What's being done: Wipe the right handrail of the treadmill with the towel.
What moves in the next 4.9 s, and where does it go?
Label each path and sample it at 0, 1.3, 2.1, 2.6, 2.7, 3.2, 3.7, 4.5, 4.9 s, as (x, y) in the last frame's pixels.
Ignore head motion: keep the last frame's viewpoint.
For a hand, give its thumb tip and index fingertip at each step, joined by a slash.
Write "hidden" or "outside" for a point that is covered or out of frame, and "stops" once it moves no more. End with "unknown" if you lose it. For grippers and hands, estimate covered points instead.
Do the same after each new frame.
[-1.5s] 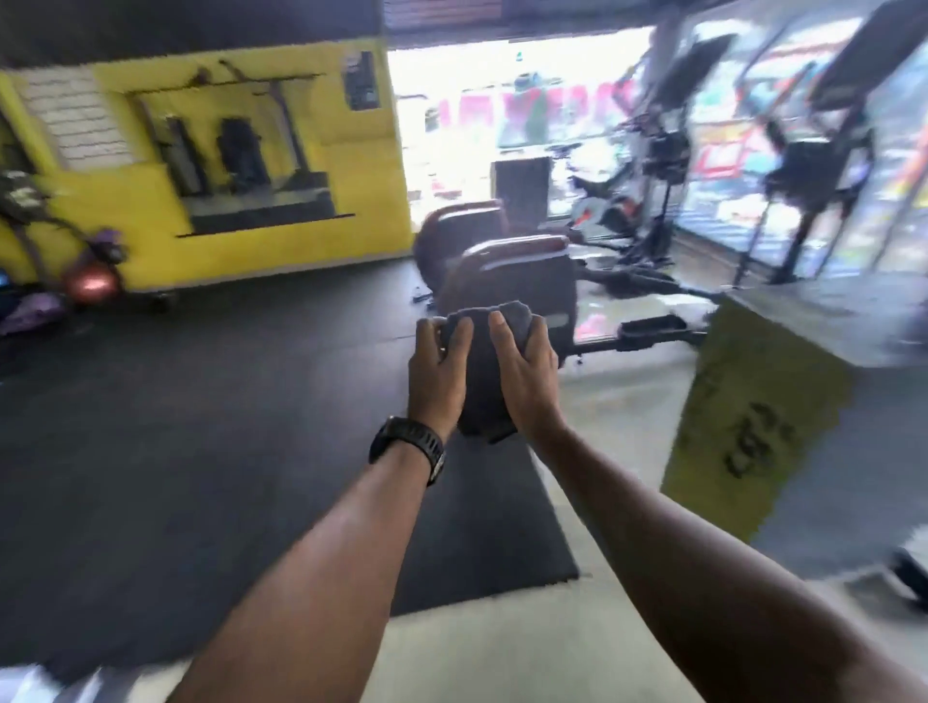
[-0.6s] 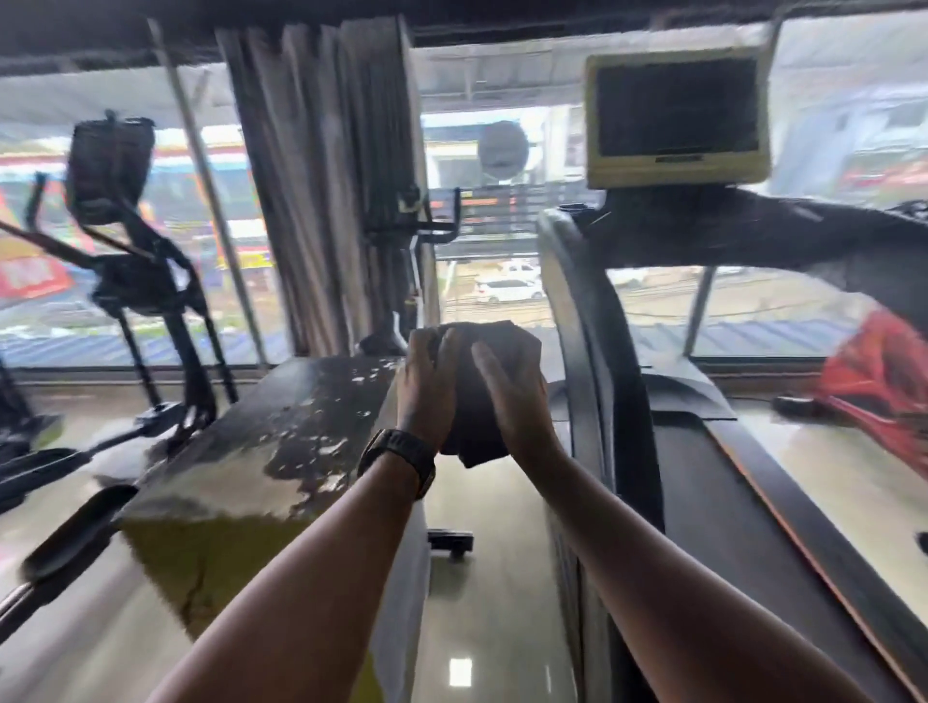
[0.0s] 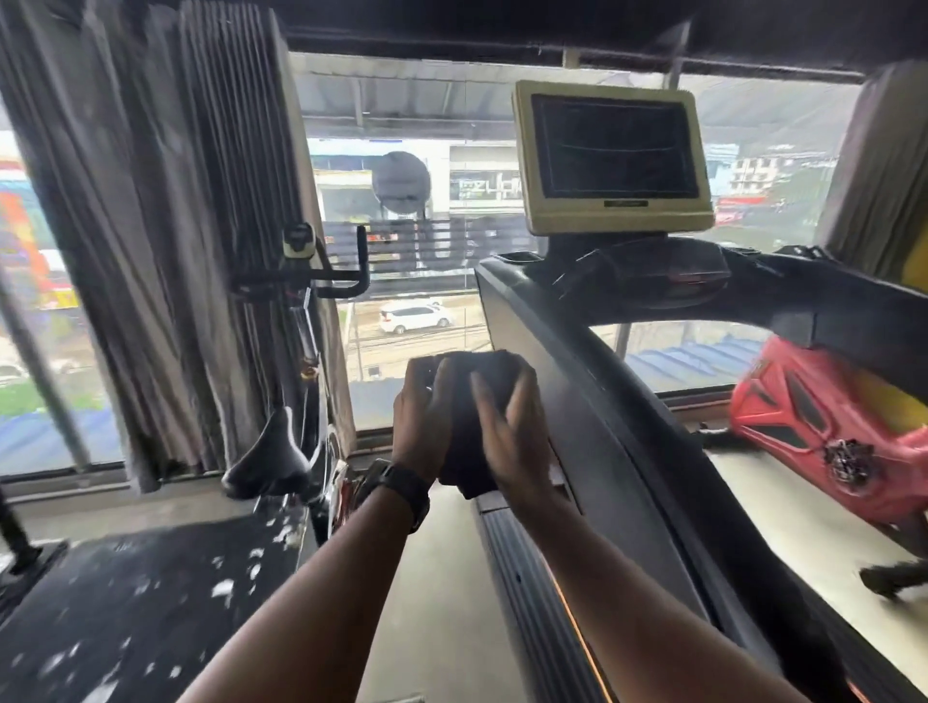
dark folded towel: (468, 417) (470, 273) (480, 267) (486, 277) (482, 289) (479, 291) (479, 281) (484, 297) (487, 296)
left hand: (445, 363)/(447, 366) (467, 267)/(477, 259) (479, 286)/(488, 263) stops
right hand: (476, 373)/(497, 355) (475, 264)/(478, 262) (475, 267)/(487, 252) (486, 276)/(495, 263) (485, 288)/(490, 273) (480, 288)/(489, 276) (481, 281)/(483, 267) (486, 295)/(492, 285) (491, 292)/(496, 283)

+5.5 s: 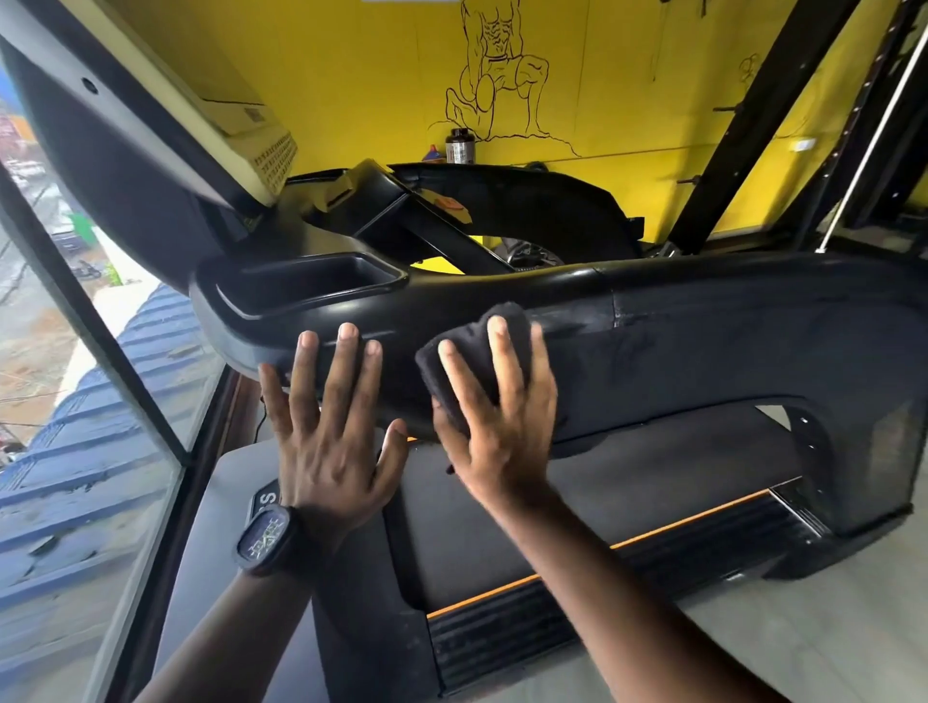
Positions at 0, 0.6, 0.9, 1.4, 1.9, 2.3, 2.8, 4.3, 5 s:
dark folded towel: (478, 370) (564, 377) (551, 334) (583, 362) (518, 387) (539, 377) (512, 346) (562, 381) (605, 397)
left hand: (397, 408)/(365, 338) (404, 405)/(375, 333) (408, 402)/(379, 333) (420, 393)/(395, 325) (426, 395)/(403, 325) (428, 399)/(406, 328) (443, 396)/(423, 327) (467, 393)/(455, 325) (457, 403)/(458, 335)
right hand: (434, 390)/(447, 339) (521, 366)/(565, 330) (514, 348)/(540, 300) (531, 351)/(578, 314) (469, 386)/(506, 342) (482, 375)/(521, 327) (470, 372)/(485, 320) (515, 373)/(561, 335) (563, 386)/(617, 359)

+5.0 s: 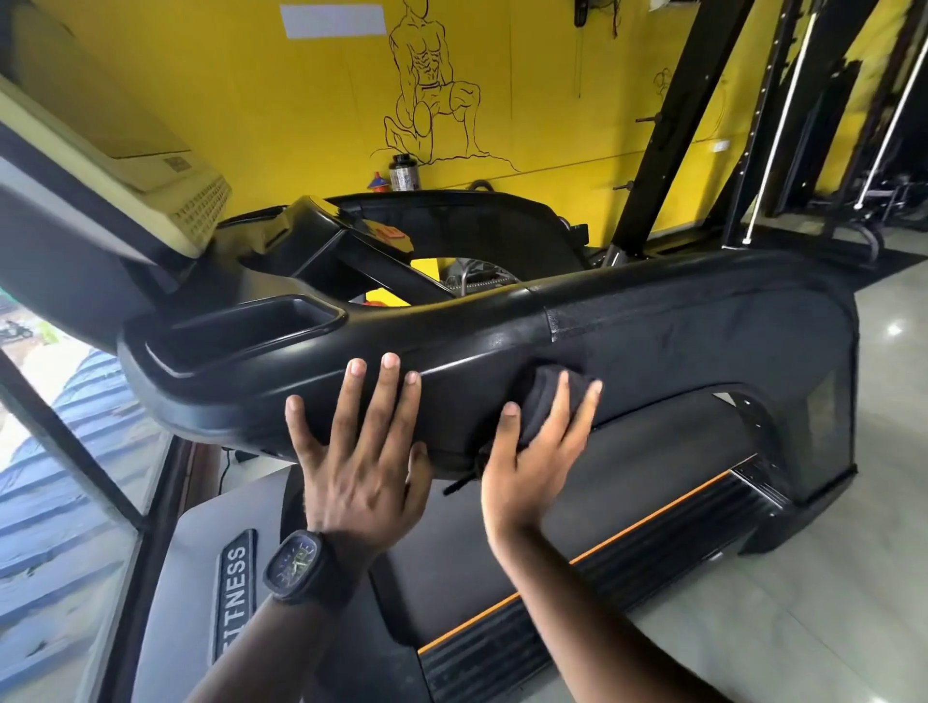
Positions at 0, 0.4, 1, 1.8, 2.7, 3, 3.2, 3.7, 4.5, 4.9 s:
dark folded towel: (551, 409) (571, 364) (480, 323) (517, 339) (581, 341) (557, 330) (588, 350) (558, 341) (567, 361) (592, 345)
left hand: (407, 434)/(398, 367) (422, 430)/(414, 362) (424, 423)/(408, 355) (441, 425)/(436, 354) (451, 419)/(447, 348) (458, 417)/(455, 344) (461, 416)/(457, 344) (471, 413)/(470, 341) (500, 404)/(500, 334) (504, 405)/(505, 335)
right hand: (510, 403)/(558, 370) (532, 359)/(580, 326) (458, 344)/(461, 293) (485, 362)/(493, 311) (551, 338)/(590, 297) (520, 344)/(546, 297) (544, 342)/(587, 305) (516, 358)/(534, 309) (532, 373)/(550, 329) (557, 346)/(585, 305)

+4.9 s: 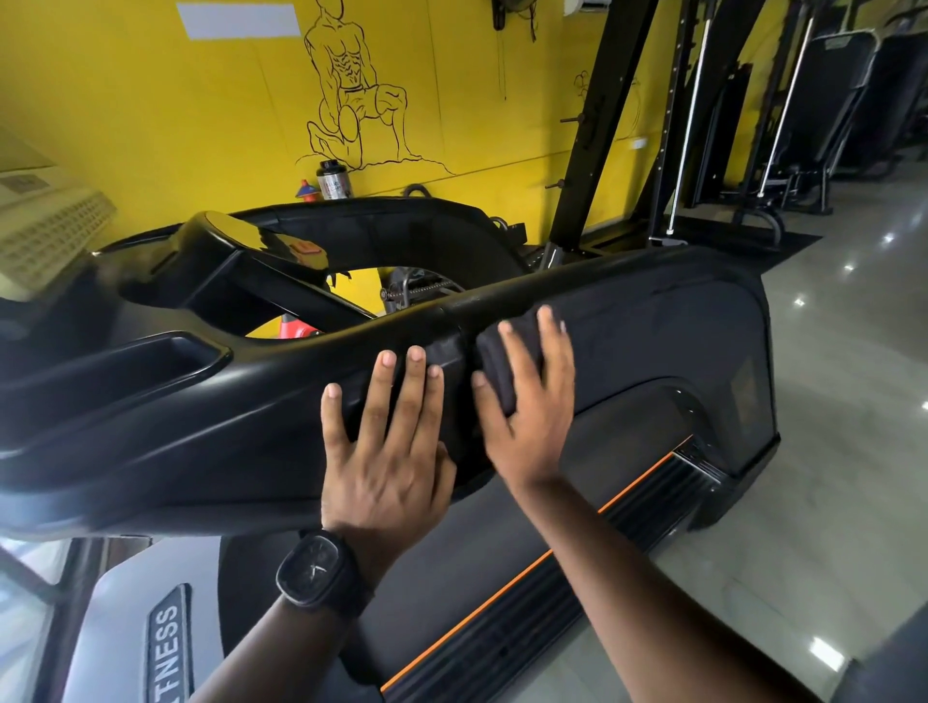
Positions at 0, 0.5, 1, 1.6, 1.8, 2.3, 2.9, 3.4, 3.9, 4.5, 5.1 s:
dark folded towel: (515, 362) (551, 338) (547, 368) (536, 354) (579, 361) (542, 364) (598, 333) (583, 346) (571, 352) (623, 345) (587, 311)
left hand: (426, 438)/(419, 361) (440, 430)/(436, 355) (450, 423)/(442, 351) (463, 414)/(457, 344) (465, 411)/(460, 343) (483, 402)/(475, 337) (485, 404)/(485, 335) (495, 398)/(492, 330) (507, 398)/(501, 330) (516, 395)/(516, 326) (530, 382)/(528, 313)
right hand: (478, 367)/(504, 321) (523, 332)/(556, 296) (509, 363)/(546, 326) (501, 366)/(518, 320) (546, 356)/(583, 327) (508, 374)/(530, 328) (570, 326)/(605, 294) (545, 344)/(580, 309) (536, 361)/(565, 318) (602, 333)/(636, 313) (554, 329)/(568, 284)

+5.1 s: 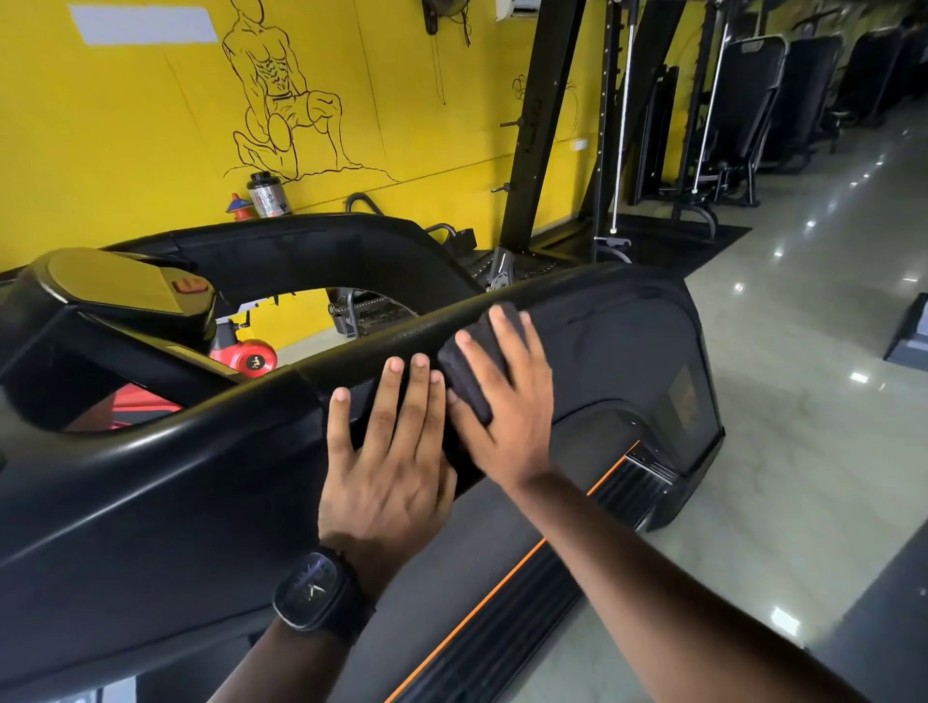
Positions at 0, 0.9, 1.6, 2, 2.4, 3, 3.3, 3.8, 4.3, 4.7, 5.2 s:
dark folded towel: (486, 358) (550, 343) (552, 335) (563, 334) (576, 334) (539, 336) (555, 343) (543, 326) (593, 329) (595, 337) (582, 362)
left hand: (425, 446)/(416, 368) (445, 434)/(438, 360) (463, 427)/(458, 354) (474, 421)/(469, 348) (473, 423)/(472, 348) (482, 419)/(478, 346) (488, 417)/(483, 344) (492, 417)/(488, 344) (496, 415)/(491, 340) (502, 412)/(496, 338) (512, 408)/(504, 337)
right hand: (450, 382)/(463, 328) (524, 339)/(556, 304) (530, 330)/(558, 292) (537, 327)/(562, 299) (553, 322)/(579, 295) (509, 348)/(533, 301) (524, 345)/(554, 313) (519, 343)/(539, 301) (571, 328)/(602, 302) (579, 333)/(613, 317) (557, 358)/(592, 330)

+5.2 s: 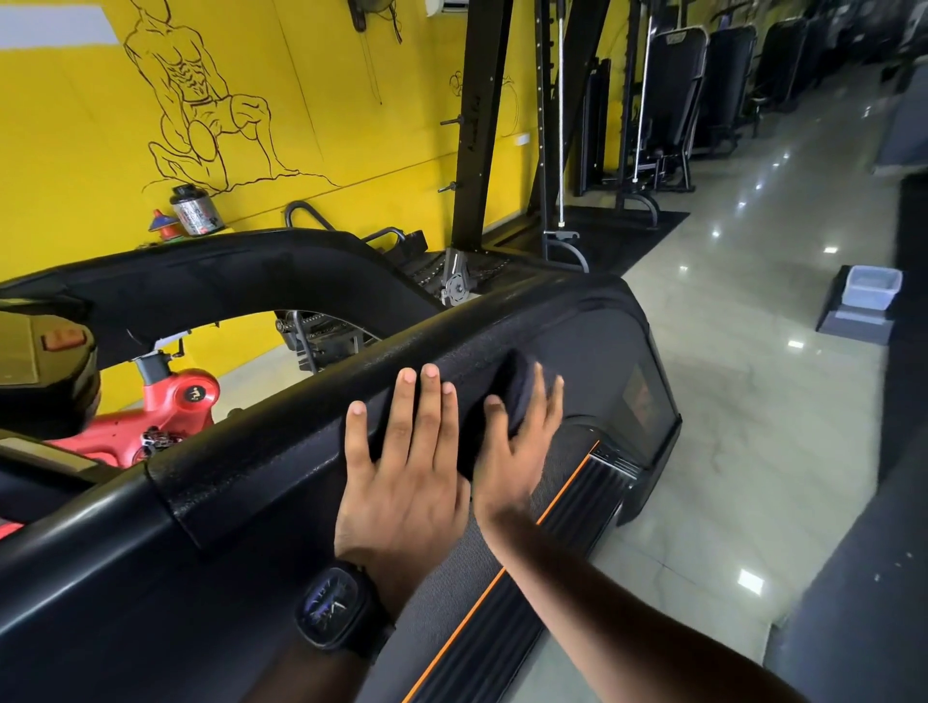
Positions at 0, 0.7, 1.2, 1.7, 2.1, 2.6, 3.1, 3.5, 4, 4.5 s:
dark folded towel: (522, 394) (532, 373) (497, 328) (548, 325) (544, 364) (515, 369) (547, 332) (558, 331) (543, 353) (544, 322)
left hand: (444, 463)/(428, 381) (451, 461)/(434, 377) (457, 452)/(442, 372) (465, 447)/(449, 370) (467, 446)/(452, 366) (474, 440)/(461, 366) (484, 432)/(470, 357) (489, 425)/(477, 349) (493, 415)/(482, 343) (506, 407)/(499, 334)
right hand: (493, 394)/(531, 357) (509, 372)/(545, 345) (479, 344)/(488, 299) (530, 323)/(549, 292) (524, 361)/(548, 331) (491, 380)/(515, 337) (526, 332)/(551, 298) (541, 330)/(567, 300) (516, 361)/(542, 320) (528, 336)/(542, 293)

